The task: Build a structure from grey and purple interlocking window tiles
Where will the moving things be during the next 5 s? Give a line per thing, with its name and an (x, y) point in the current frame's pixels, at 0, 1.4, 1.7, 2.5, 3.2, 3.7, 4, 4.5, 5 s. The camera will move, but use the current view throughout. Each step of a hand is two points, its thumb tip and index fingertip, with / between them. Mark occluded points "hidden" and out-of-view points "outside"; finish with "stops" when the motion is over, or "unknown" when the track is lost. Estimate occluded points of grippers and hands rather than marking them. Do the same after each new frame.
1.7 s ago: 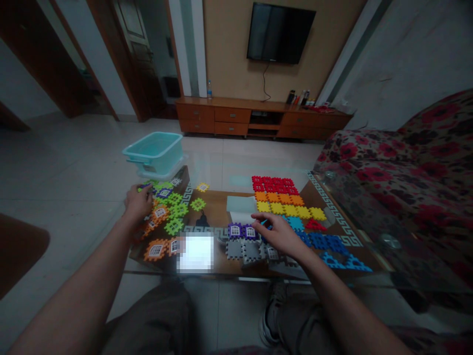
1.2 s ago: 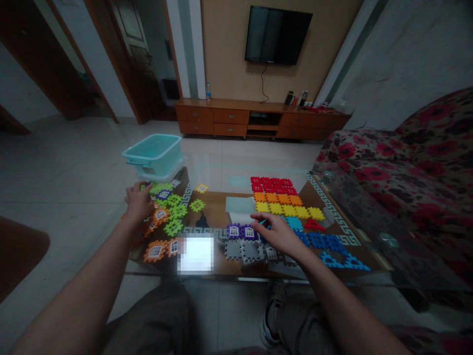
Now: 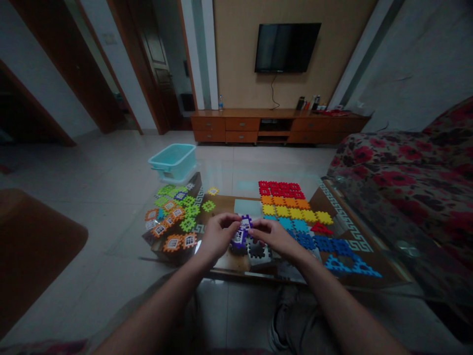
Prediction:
purple window tile: (240, 235) (260, 217) (262, 215) (259, 218) (256, 225) (256, 227) (256, 228) (255, 228) (251, 218)
purple window tile: (245, 223) (235, 220) (238, 215) (241, 219) (247, 224) hidden hidden hidden hidden
left hand: (242, 224)/(242, 221) (236, 216)/(235, 213) (239, 216)/(232, 215) (243, 221)/(240, 218) (250, 228)/(251, 218) (254, 241)/(254, 215) (255, 241)/(254, 218) (256, 240)/(254, 218) (251, 228)/(246, 212)
right hand: (248, 231)/(248, 231) (262, 217)/(261, 217) (261, 219)/(260, 215) (260, 221)/(261, 212) (258, 220)/(259, 213) (257, 222)/(255, 214) (256, 224)/(254, 216) (256, 224)/(256, 216) (258, 221)/(256, 212)

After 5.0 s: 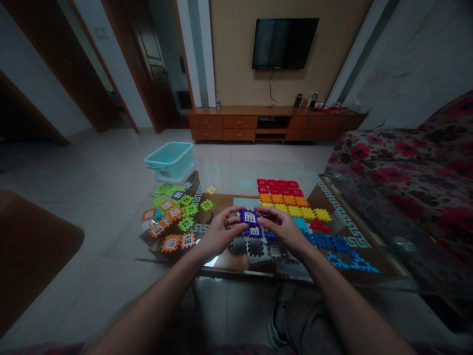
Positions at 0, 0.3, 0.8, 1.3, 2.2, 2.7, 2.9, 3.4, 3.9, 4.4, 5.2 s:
purple window tile: (250, 217) (251, 218) (251, 219) (251, 219) (252, 219) (251, 220) (251, 220) (250, 222) (250, 223) (248, 229) (246, 231)
left hand: (250, 226)/(245, 210) (251, 227)/(246, 211) (246, 224)/(246, 210) (247, 221)/(246, 211) (244, 219)/(244, 209) (242, 217)/(244, 220) (243, 218)/(245, 221) (245, 221)/(246, 223) (244, 221)/(247, 223) (237, 237)/(245, 220) (237, 237)/(241, 227)
right hand: (258, 219)/(255, 210) (254, 228)/(252, 214) (255, 229)/(253, 214) (255, 229)/(252, 214) (256, 229)/(255, 214) (260, 230)/(256, 211) (260, 230)/(256, 211) (259, 232)/(254, 213) (259, 233)/(253, 213) (257, 238)/(251, 219) (256, 240)/(249, 222)

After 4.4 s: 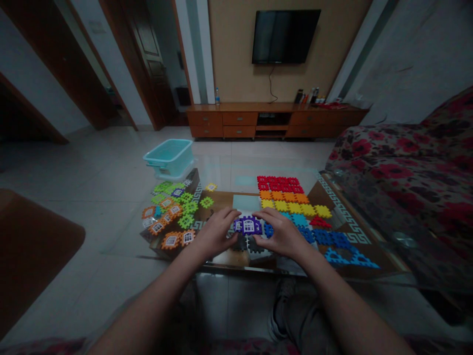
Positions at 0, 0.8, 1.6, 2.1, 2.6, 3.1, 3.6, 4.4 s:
left hand: (237, 234)/(245, 217) (237, 234)/(241, 224) (235, 231)/(240, 221) (235, 236)/(240, 226) (236, 236)/(240, 227) (235, 236)/(240, 226) stops
right hand: (257, 235)/(251, 216) (256, 237)/(249, 219) (257, 233)/(253, 222) stops

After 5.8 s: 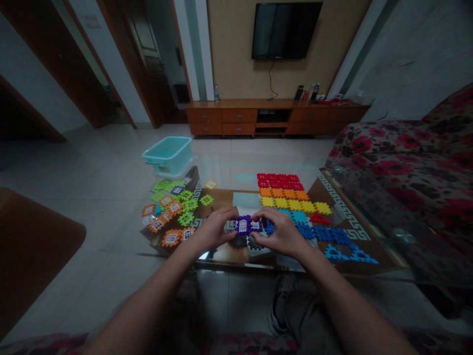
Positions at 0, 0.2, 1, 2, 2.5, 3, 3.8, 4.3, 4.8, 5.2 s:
purple window tile: (242, 225) (242, 225) (243, 226) (244, 226) (244, 226) (223, 221) stops
left hand: (236, 232)/(242, 222) (236, 231)/(242, 222) (234, 231)/(241, 222) (235, 233)/(240, 223) (234, 232)/(240, 223) (214, 223)/(218, 218) (216, 224)/(219, 220) stops

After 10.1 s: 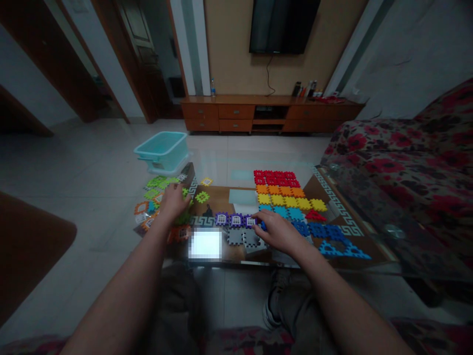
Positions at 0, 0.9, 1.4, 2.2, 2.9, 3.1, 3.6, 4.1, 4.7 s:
purple window tile: hidden (172, 185) (195, 172) (249, 210) (254, 206) stops
left hand: (189, 194)/(185, 186) (186, 193)/(180, 186) (207, 192)/(206, 174) (239, 241)/(258, 224) (214, 232)/(220, 214) (216, 228)/(219, 215) stops
right hand: (255, 226)/(252, 220) (255, 225)/(252, 219) (256, 211)/(253, 208) (257, 205)/(255, 211) (262, 202)/(261, 209) stops

